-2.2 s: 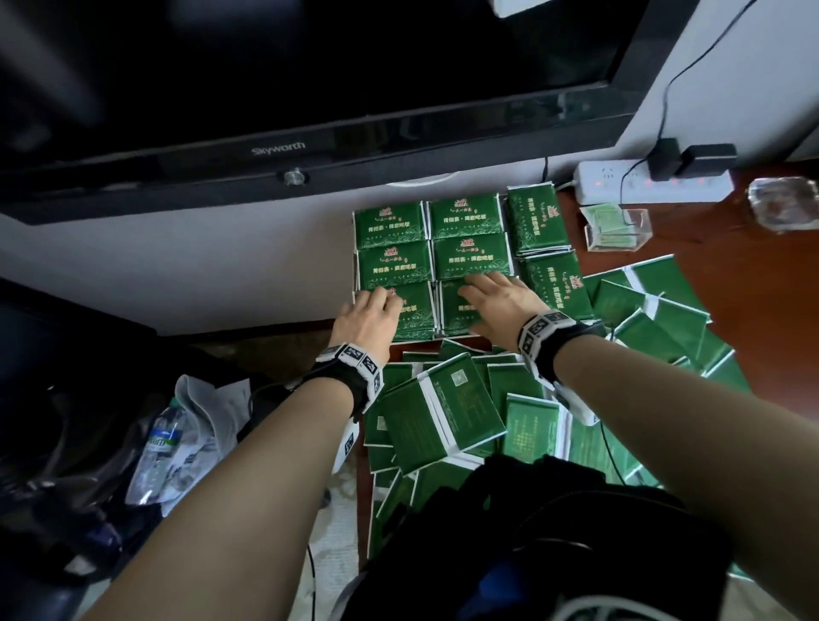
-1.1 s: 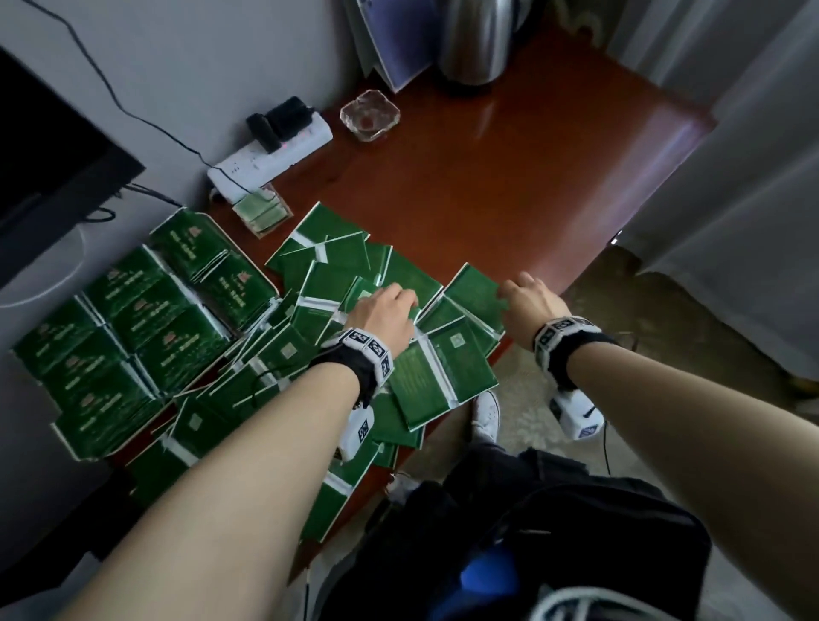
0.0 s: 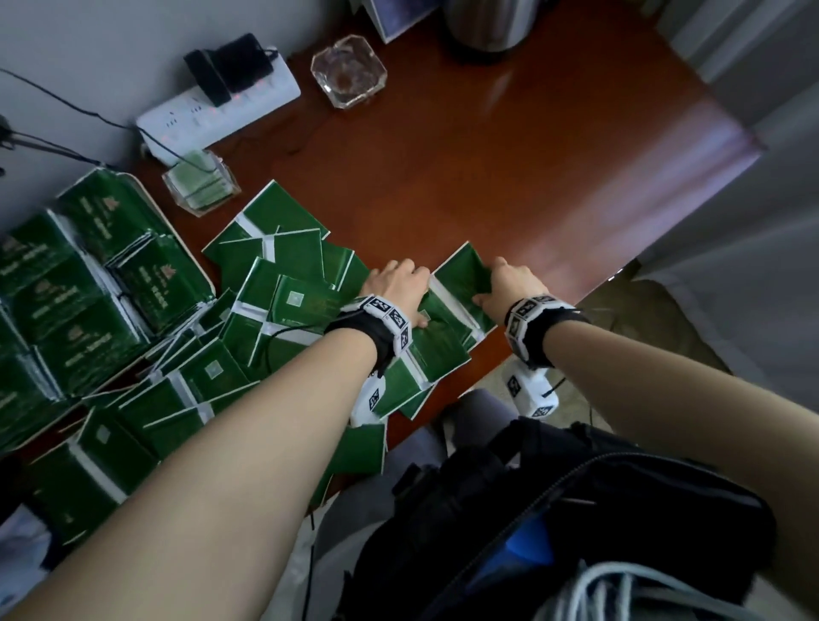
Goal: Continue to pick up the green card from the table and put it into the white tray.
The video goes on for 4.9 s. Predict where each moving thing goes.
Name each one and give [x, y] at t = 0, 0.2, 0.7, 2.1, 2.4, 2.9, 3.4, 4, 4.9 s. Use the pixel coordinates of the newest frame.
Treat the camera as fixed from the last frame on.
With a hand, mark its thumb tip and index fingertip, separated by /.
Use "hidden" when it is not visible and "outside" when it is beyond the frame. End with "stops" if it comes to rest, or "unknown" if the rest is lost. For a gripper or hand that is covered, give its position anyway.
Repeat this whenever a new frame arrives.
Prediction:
green card with white stripe: [461, 294] [487, 269] [508, 237] [573, 190] [597, 210] [613, 252] [586, 289] [414, 245] [183, 264]
green card with white stripe: [418, 359] [439, 331] [445, 294] [487, 255] [512, 276] [546, 302] [533, 340] [370, 337] [50, 244]
green card with white stripe: hidden hidden [445, 244] [450, 274] stops
left hand: [428, 322]/[419, 289] [445, 294]/[439, 265] [454, 275]/[415, 253] [542, 274]/[508, 232] [585, 303]/[545, 244] [565, 318]/[578, 272] [578, 367]/[553, 349] [396, 354]/[366, 341] outside
right hand: [476, 298]/[495, 278] [505, 268]/[523, 244] [524, 235]/[538, 219] [589, 235]/[551, 177] [599, 267]/[573, 201] [639, 273]/[595, 242] [645, 284]/[621, 276] [479, 241]/[458, 225] [176, 270]/[181, 254]

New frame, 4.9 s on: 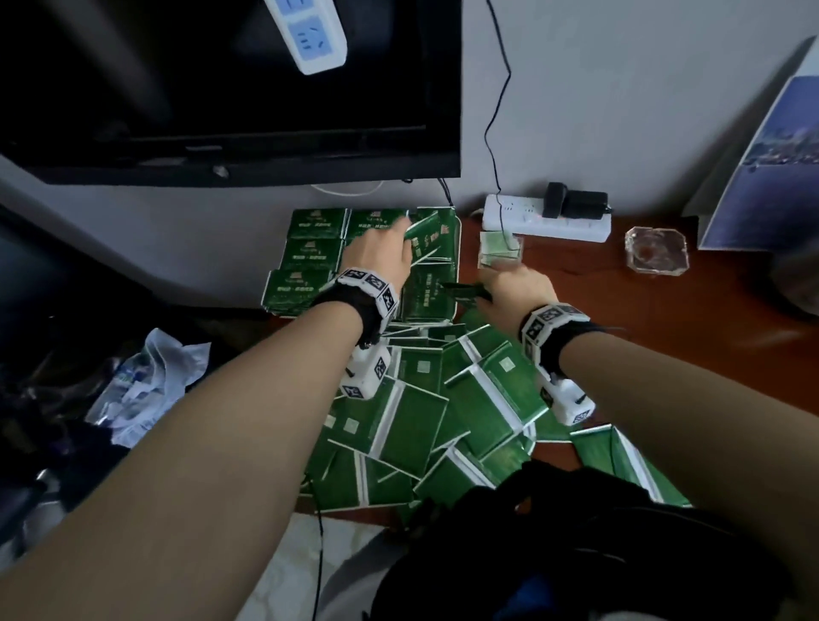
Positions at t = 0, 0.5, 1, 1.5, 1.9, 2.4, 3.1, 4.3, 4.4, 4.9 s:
green card with white stripe: [466, 292] [423, 287] [430, 291] [429, 287] stops
green card with white stripe: [627, 466] [627, 466] [627, 466] [627, 466] [627, 466] [627, 466] [623, 460] [624, 445] [626, 440] [716, 426]
green card with white stripe: [512, 326] [512, 326] [512, 326] [512, 326] [512, 326] [508, 326] [501, 326] [508, 322] [517, 320] [641, 371]
left hand: [404, 239]/[402, 224] [411, 232]/[430, 215] [410, 246]/[430, 228] [420, 254]/[429, 236] [422, 260]/[426, 238] [452, 298]/[461, 280] [544, 367]/[525, 337] [541, 352]/[525, 352] [556, 347]/[532, 345] [664, 360]/[651, 373]
right hand: [477, 296]/[484, 289] [441, 313]/[440, 301] [430, 337]/[428, 303] [418, 323]/[422, 291] [414, 322]/[422, 293] [487, 337]/[486, 315] [631, 458]/[684, 448] [621, 437]/[660, 406] [624, 435]/[657, 403] [703, 416]/[716, 378]

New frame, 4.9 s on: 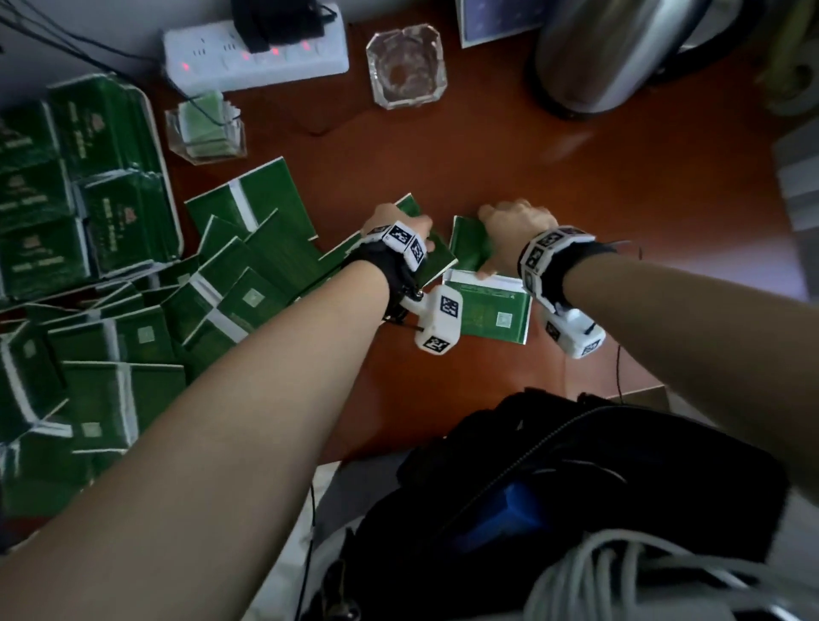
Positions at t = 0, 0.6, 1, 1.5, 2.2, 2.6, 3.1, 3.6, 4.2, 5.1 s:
green card with white stripe: [489, 282] [496, 262] [513, 241] [545, 322] [433, 420] [201, 383] outside outside outside [19, 144]
green card with white stripe: [412, 243] [408, 276] [427, 260] [467, 355] [361, 465] [127, 436] outside outside outside outside
left hand: [432, 223]/[428, 239] [430, 245]/[411, 221] [439, 241]/[413, 220] [521, 412]/[471, 335] [349, 507]/[319, 472] [107, 486]/[67, 439] outside outside outside outside
right hand: [474, 277]/[490, 225] [496, 251]/[499, 201] [518, 240]/[511, 204] [520, 387]/[514, 315] [497, 461]/[457, 433] [241, 409]/[197, 380] [1, 325]/outside outside outside [13, 182]/outside

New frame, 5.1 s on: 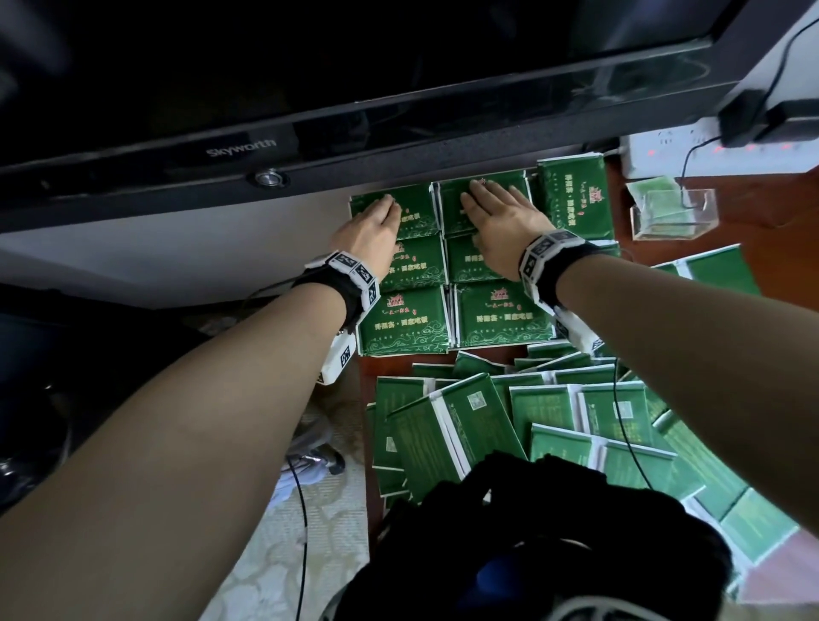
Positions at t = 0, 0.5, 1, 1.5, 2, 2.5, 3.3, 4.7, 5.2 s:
green card with white stripe: [704, 271] [704, 271] [704, 271] [704, 271] [715, 295] [708, 296] [799, 291] outside outside
green card with white stripe: [754, 354] [754, 354] [754, 354] [754, 354] [726, 335] [717, 333] outside outside outside
left hand: [388, 240]/[392, 195] [399, 241]/[398, 198] [570, 335]/[584, 318] [713, 350]/[721, 340] [728, 292]/[763, 285] [713, 300]/[733, 280] outside outside outside
right hand: [482, 236]/[466, 189] [482, 234]/[466, 184] [663, 362]/[652, 313] outside [741, 369]/[767, 319] [732, 365]/[752, 329] outside outside outside

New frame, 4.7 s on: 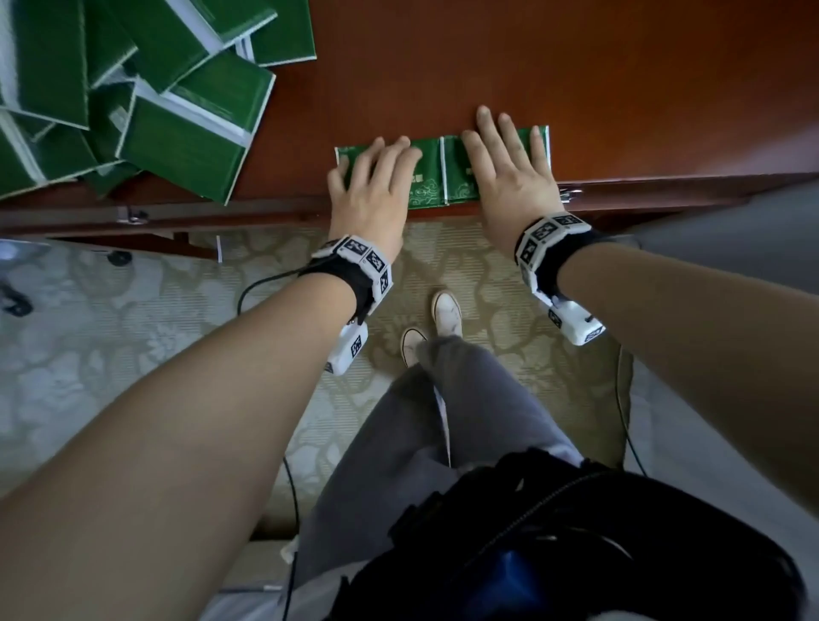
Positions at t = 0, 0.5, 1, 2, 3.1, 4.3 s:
green card with white stripe: [397, 174] [390, 152] outside outside outside outside
green card with white stripe: [493, 165] [469, 149] outside outside outside outside
left hand: [380, 216]/[409, 155] [355, 156]/[367, 144] unknown
right hand: [500, 196]/[473, 127] [512, 139]/[493, 142] outside outside outside outside

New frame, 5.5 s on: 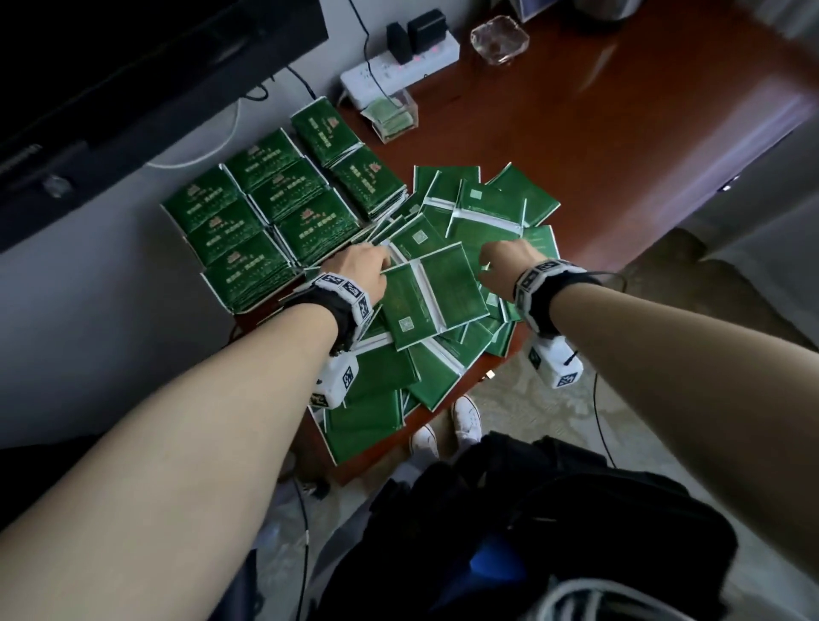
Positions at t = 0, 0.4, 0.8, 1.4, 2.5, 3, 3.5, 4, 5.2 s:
green card with white stripe: [433, 294] [429, 298] [433, 300] [531, 224] [626, 207] [627, 199] [628, 155] [667, 207] [393, 209]
green card with white stripe: [412, 242] [415, 239] [422, 240] [472, 202] [559, 212] [562, 189] [584, 181] [617, 255] [347, 265]
left hand: [379, 273]/[385, 266] [406, 242]/[398, 221] [418, 242]/[409, 223] [476, 183]/[455, 178] [542, 192]/[546, 161] [539, 185]/[532, 176] [629, 221]/[576, 178] [613, 283]/[623, 242] [340, 285]/[318, 271]
right hand: [485, 270]/[489, 266] [436, 273]/[454, 240] [441, 271]/[452, 246] [551, 182]/[544, 179] [611, 201]/[558, 197] [610, 189]/[585, 172] [639, 210]/[615, 155] [680, 250]/[653, 207] [418, 189]/[385, 182]

